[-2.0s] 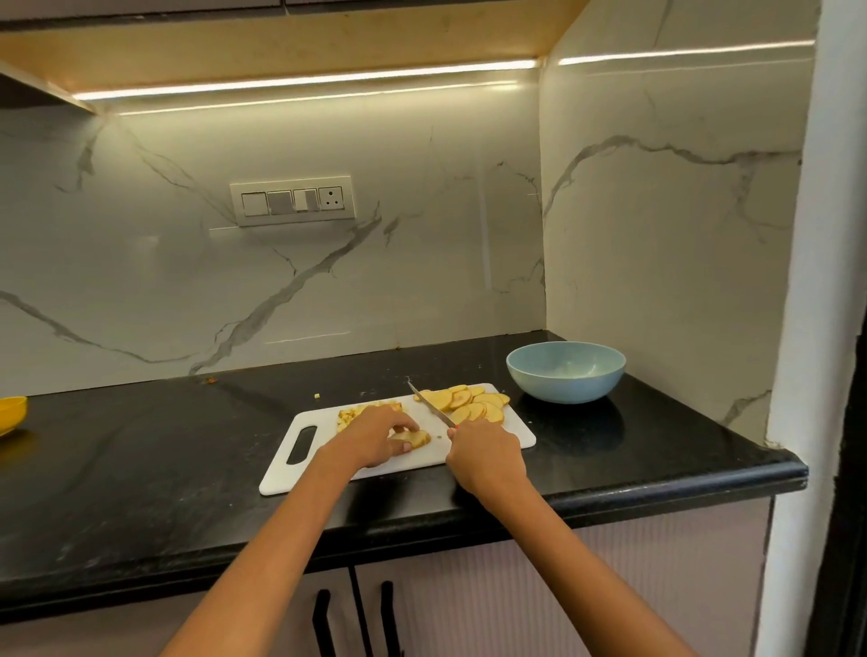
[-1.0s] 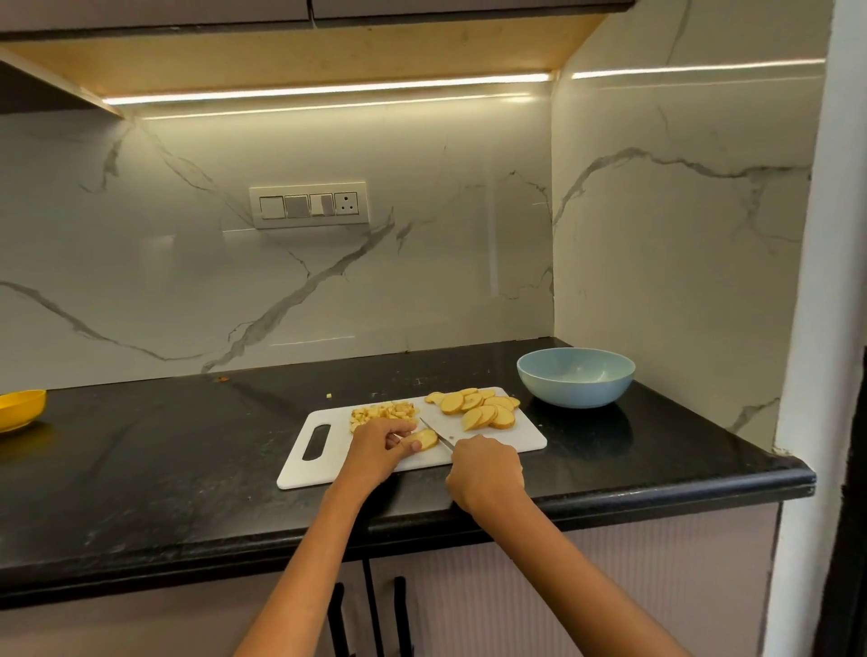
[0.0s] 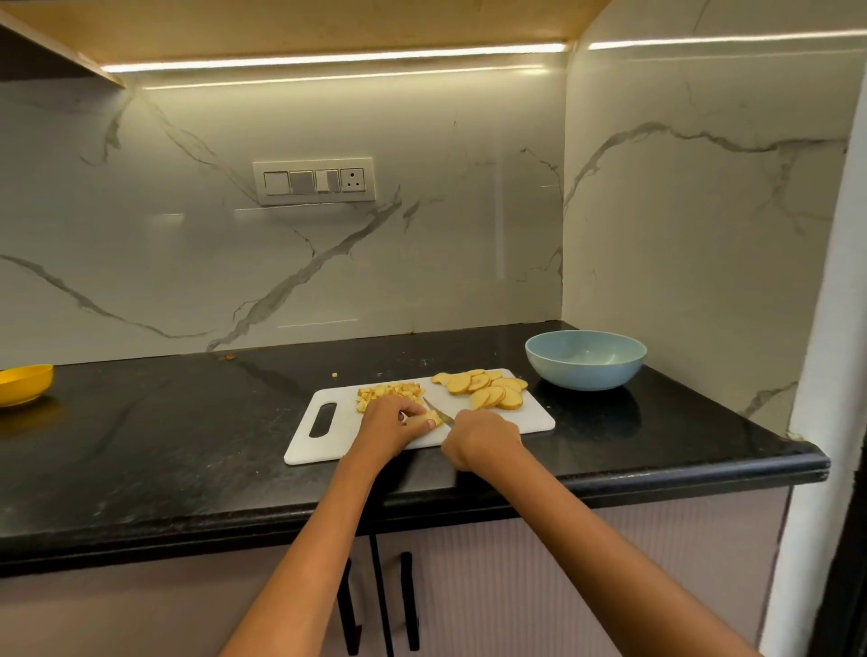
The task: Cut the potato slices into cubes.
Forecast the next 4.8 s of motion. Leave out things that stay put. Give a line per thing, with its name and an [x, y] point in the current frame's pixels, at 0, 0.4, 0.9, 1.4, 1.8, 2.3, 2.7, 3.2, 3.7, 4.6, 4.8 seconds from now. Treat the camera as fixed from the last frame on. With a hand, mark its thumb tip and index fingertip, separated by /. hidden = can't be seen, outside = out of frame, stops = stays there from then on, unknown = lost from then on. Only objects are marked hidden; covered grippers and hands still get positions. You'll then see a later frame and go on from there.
kitchen knife with red handle: [444, 416] [448, 420] [447, 421] [448, 428] [445, 421] [433, 419] [441, 424] [439, 426] [441, 434] [427, 422] [433, 429]
left hand: [432, 417]/[428, 409] [431, 416]/[425, 404] [427, 415]/[419, 402] [429, 415]/[423, 408] [423, 416]/[416, 407] [424, 416]/[419, 412] [425, 415]/[419, 414] [417, 417]/[410, 407] [417, 417]/[412, 412] stops
right hand: [452, 438]/[458, 426] [459, 445]/[463, 439] [452, 441]/[461, 434] [458, 457]/[463, 446] [455, 441]/[462, 436] [443, 438]/[449, 430] [450, 446]/[456, 438] [448, 442]/[456, 439] [451, 458]/[456, 448] [433, 437]/[445, 445] [436, 450]/[444, 444]

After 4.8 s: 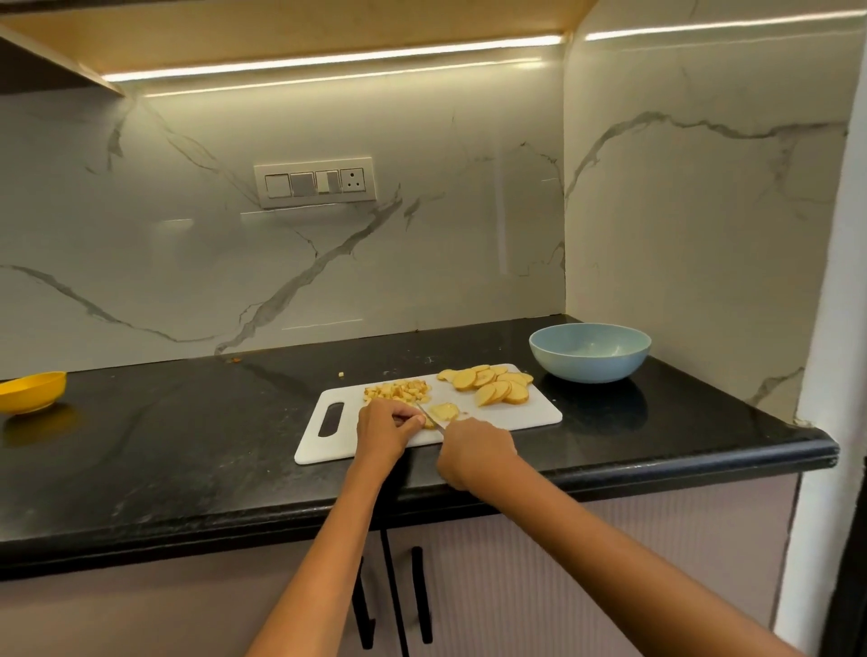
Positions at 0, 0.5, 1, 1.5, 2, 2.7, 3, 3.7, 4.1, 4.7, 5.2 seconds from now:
kitchen knife with red handle: [439, 424] [448, 415] [439, 423] [421, 423] [456, 394] [459, 303] [455, 299] [471, 295] stops
bunch of cut potato strips: [438, 416] [430, 418] [434, 415] [440, 413] [442, 412] [441, 406] [420, 383] hidden hidden hidden hidden
left hand: [420, 415]/[420, 411] [401, 402]/[401, 400] [415, 415]/[414, 411] [418, 419]/[414, 416] [424, 414]/[416, 416] [463, 403]/[457, 401] [435, 376]/[430, 376] [384, 413]/[391, 394] [390, 394]/[396, 386] [440, 399]/[435, 400] [462, 380]/[463, 349]
right hand: [442, 445]/[450, 439] [455, 432]/[465, 435] [445, 435]/[457, 437] [432, 456]/[433, 436] [466, 405]/[478, 429] [461, 323]/[458, 343] [458, 316]/[456, 335] [472, 312]/[470, 333] stops

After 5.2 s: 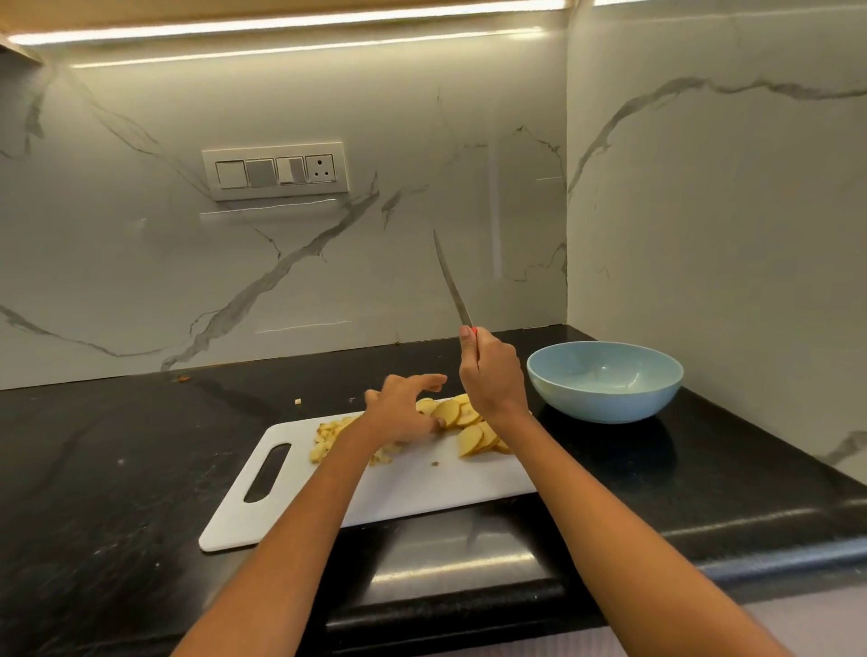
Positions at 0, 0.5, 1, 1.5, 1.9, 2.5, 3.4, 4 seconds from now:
kitchen knife with red handle: [461, 307] [461, 304] [468, 304] [447, 388] [447, 457] [450, 471] [448, 465] [450, 480]
small stack of round potato slices: [446, 413] [436, 419] [432, 455] [429, 460] stops
left hand: [443, 417]/[446, 375] [440, 415]/[444, 386] [438, 446]/[435, 431] [441, 459]/[430, 434] [439, 458]/[426, 437] [433, 456]/[422, 438] stops
right hand: [461, 328]/[457, 356] [463, 326]/[460, 352] [469, 325]/[463, 353] [461, 401]/[456, 411] [459, 479]/[464, 469] [456, 504]/[466, 488] [458, 492]/[468, 480] [461, 519]/[464, 498]

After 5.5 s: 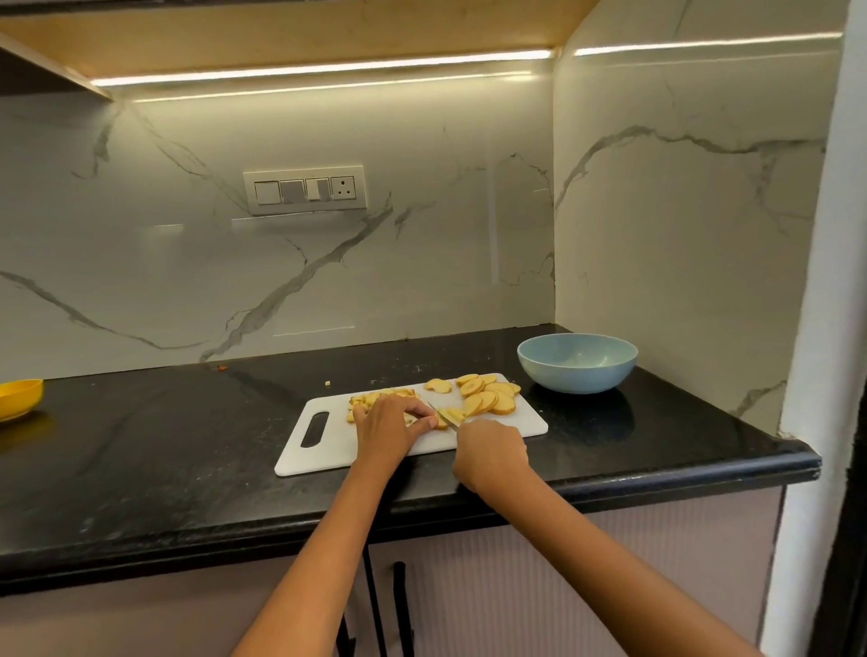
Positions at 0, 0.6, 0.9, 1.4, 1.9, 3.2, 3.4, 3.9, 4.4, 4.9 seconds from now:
kitchen knife with red handle: [451, 423] [448, 423] [444, 421] [451, 426] [481, 366] [477, 421] [473, 423] [467, 418] [457, 414] [462, 421]
left hand: [435, 410]/[434, 411] [429, 414]/[433, 413] [430, 414]/[433, 414] [427, 413]/[432, 412] [427, 419]/[454, 385] [440, 422]/[438, 398] [441, 422]/[437, 398] [444, 423]/[439, 395] [445, 420]/[436, 400] [441, 417]/[446, 414]
right hand: [461, 449]/[464, 441] [455, 439]/[463, 435] [449, 441]/[455, 433] [459, 445]/[464, 438] [495, 379]/[493, 403] [486, 440]/[491, 439] [481, 442]/[487, 439] [475, 438]/[479, 433] [465, 436]/[468, 430] [466, 442]/[476, 442]

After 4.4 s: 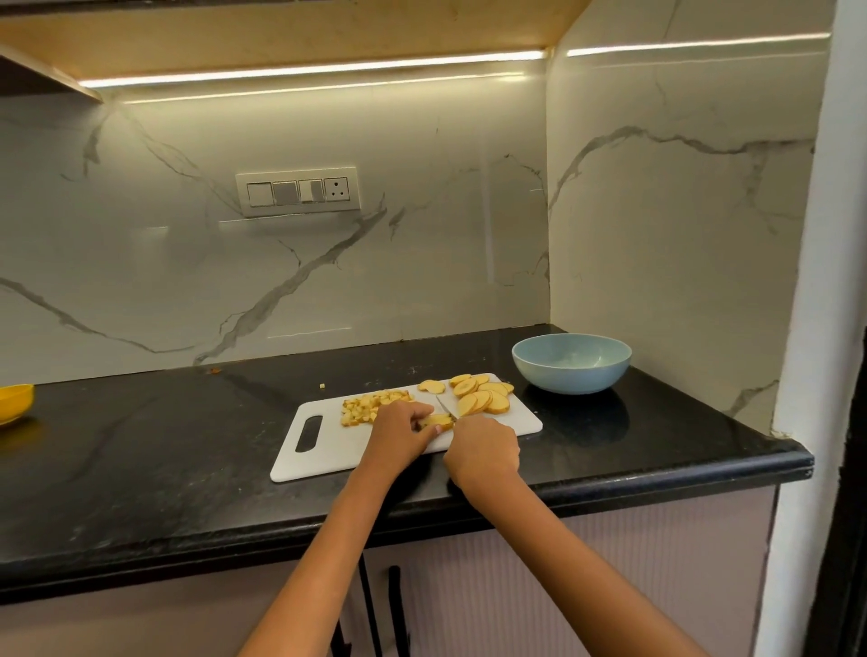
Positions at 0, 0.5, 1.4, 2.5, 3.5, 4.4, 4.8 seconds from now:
left hand: [439, 422]/[430, 402] [436, 419]/[441, 416] [439, 423]/[444, 428] [435, 422]/[436, 419] [429, 423]/[429, 416] [407, 415]/[416, 404] [424, 423]/[424, 416]
right hand: [459, 438]/[462, 432] [460, 444]/[470, 444] [458, 459]/[460, 444] [452, 451]/[455, 442] [450, 445]/[457, 437] stops

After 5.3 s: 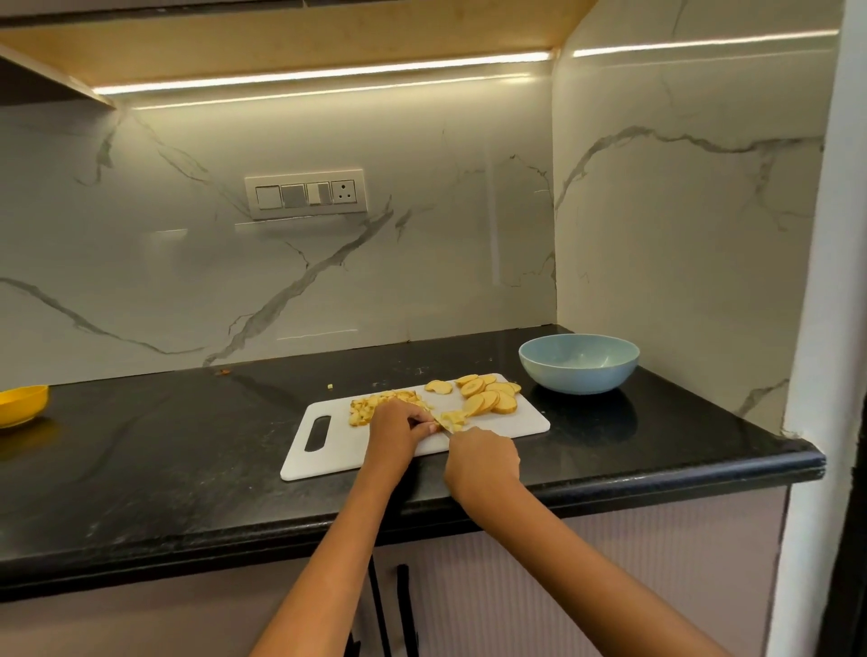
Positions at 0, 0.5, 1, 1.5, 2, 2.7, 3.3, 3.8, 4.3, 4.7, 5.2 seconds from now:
kitchen knife with red handle: [447, 428] [449, 425] [446, 425] [444, 426] [447, 430] [460, 405] [451, 407] [438, 402] [455, 383] [488, 311] [486, 286]
small stack of round potato slices: [448, 421] [443, 419] [446, 420] [446, 420] [448, 419] [443, 420] [443, 420] [443, 420] [443, 420] [450, 411] [410, 402]
left hand: [432, 423]/[435, 420] [416, 419]/[420, 408] [424, 422]/[426, 416] [426, 423]/[427, 415] [430, 423]/[429, 421] [431, 400]/[425, 402] [416, 397]/[411, 399] [411, 393]/[401, 372] [409, 408]/[406, 388] [474, 417]/[469, 398] [423, 381]/[422, 384]
right hand: [455, 454]/[459, 445] [458, 441]/[467, 440] [456, 444]/[464, 442] [455, 454]/[461, 442] [453, 446]/[465, 441] [467, 419]/[480, 435] [458, 416]/[473, 438] [447, 405]/[460, 441] [464, 387]/[468, 422] [490, 331]/[478, 356] [486, 307]/[480, 323]

